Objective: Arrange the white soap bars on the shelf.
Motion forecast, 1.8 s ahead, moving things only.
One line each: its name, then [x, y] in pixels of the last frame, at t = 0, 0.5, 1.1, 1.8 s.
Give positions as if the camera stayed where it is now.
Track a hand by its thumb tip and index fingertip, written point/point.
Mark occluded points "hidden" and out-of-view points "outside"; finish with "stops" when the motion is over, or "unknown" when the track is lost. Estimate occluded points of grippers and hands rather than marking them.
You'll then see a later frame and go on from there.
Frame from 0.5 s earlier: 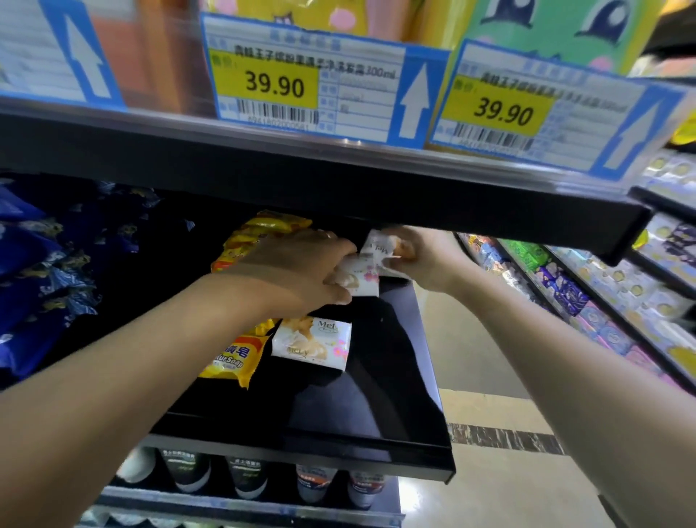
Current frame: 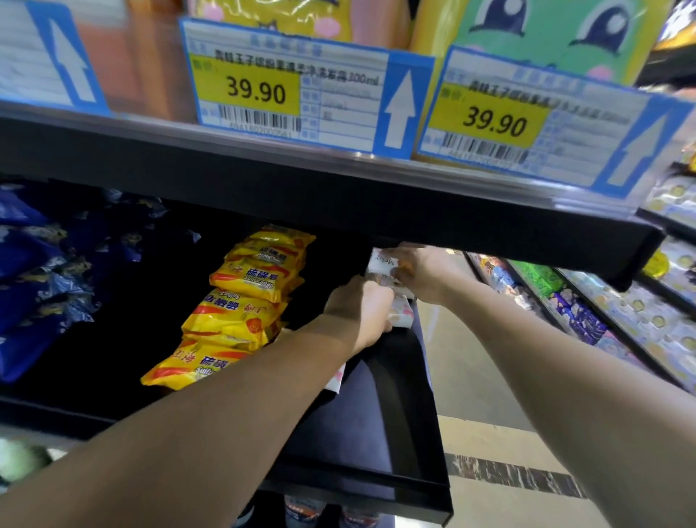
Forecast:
white soap bar: [335, 377] [335, 377] [313, 358] [387, 289]
white soap bar: [397, 308] [404, 306] [370, 306] [370, 306]
left hand: [384, 321]/[379, 302] [390, 310]/[387, 290] [280, 388]/[300, 363] [276, 444]/[294, 422]
right hand: [395, 267]/[394, 260] [402, 265]/[399, 268] [293, 390]/[283, 340] [391, 303]/[379, 270]

